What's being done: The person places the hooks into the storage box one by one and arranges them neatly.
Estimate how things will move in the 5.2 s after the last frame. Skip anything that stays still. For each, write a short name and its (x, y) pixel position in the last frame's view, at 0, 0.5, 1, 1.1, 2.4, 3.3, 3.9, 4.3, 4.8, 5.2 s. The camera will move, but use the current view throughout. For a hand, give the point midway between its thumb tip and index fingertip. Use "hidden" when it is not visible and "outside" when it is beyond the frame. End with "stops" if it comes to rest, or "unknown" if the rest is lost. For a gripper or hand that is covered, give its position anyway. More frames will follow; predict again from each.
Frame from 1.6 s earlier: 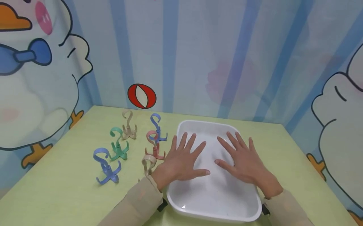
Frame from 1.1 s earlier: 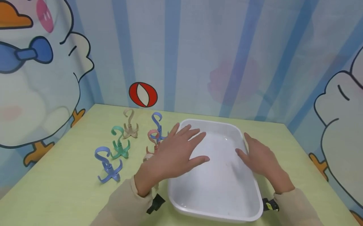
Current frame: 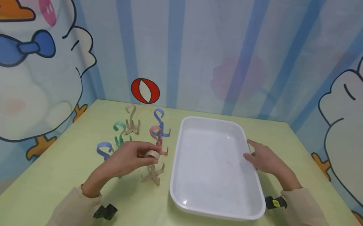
beige plastic four-prong hook: (152, 169) (152, 169) (154, 168) (154, 168) (162, 148) (184, 142) (196, 137) (203, 136) (210, 134) (213, 133)
left hand: (161, 152) (162, 154) (162, 150) (163, 149) (169, 128) (190, 123) (205, 120) (212, 120) (218, 118) (220, 118)

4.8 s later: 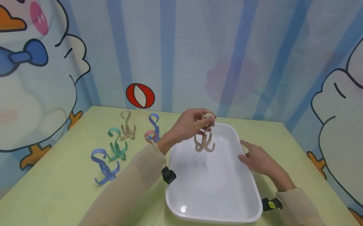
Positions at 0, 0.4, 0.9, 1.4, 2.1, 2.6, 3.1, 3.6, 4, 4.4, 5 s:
beige plastic four-prong hook: (204, 136) (207, 136) (209, 135) (211, 135) (215, 133) (217, 133) (220, 133) stops
left hand: (212, 120) (214, 120) (216, 120) (218, 120) (221, 119) (224, 120) (227, 120) (226, 120) stops

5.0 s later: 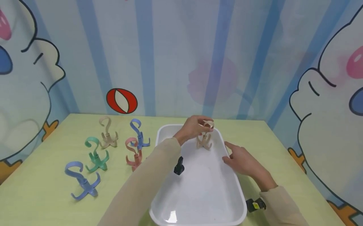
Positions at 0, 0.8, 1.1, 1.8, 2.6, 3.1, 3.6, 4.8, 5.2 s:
left hand: (211, 124) (199, 118) (196, 117) (192, 120) (189, 126) (181, 130) (176, 135) (156, 142) (145, 143)

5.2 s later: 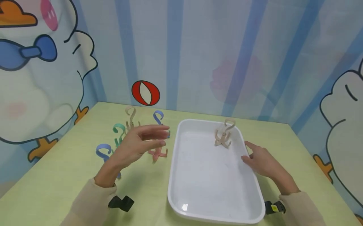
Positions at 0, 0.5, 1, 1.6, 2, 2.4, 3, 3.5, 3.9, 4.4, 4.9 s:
blue plastic four-prong hook: (106, 158) (106, 158) (106, 158) (106, 158) (106, 158) (106, 158) (108, 165) (107, 166) (107, 167) (113, 168) (123, 168)
left hand: (168, 134) (155, 133) (136, 128) (119, 130) (114, 134) (112, 140) (114, 145) (114, 145) (116, 144) (123, 144) (133, 144)

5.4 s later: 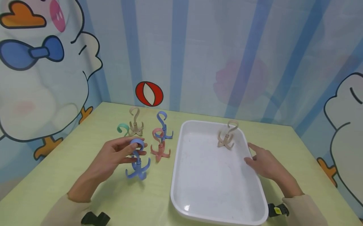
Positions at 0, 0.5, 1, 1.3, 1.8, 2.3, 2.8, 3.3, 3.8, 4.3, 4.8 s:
blue plastic four-prong hook: (138, 163) (146, 159) (151, 157) (157, 154) (167, 150) (176, 146) (184, 143) (188, 140) (193, 138) (196, 136) (200, 133)
left hand: (144, 141) (151, 137) (158, 134) (163, 133) (173, 130) (181, 126) (189, 123) (194, 121) (198, 119) (201, 118) (205, 116)

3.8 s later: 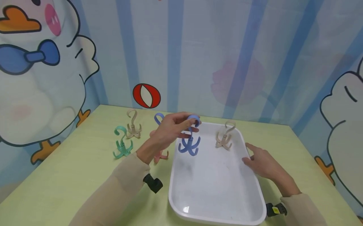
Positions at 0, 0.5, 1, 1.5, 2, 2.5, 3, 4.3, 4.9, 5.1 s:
blue plastic four-prong hook: (190, 139) (193, 137) (197, 134) (199, 133) (201, 131) (202, 130) (200, 130) (198, 132) stops
left hand: (196, 120) (198, 118) (202, 116) (204, 115) (206, 114) (206, 114) (205, 113) (203, 116) stops

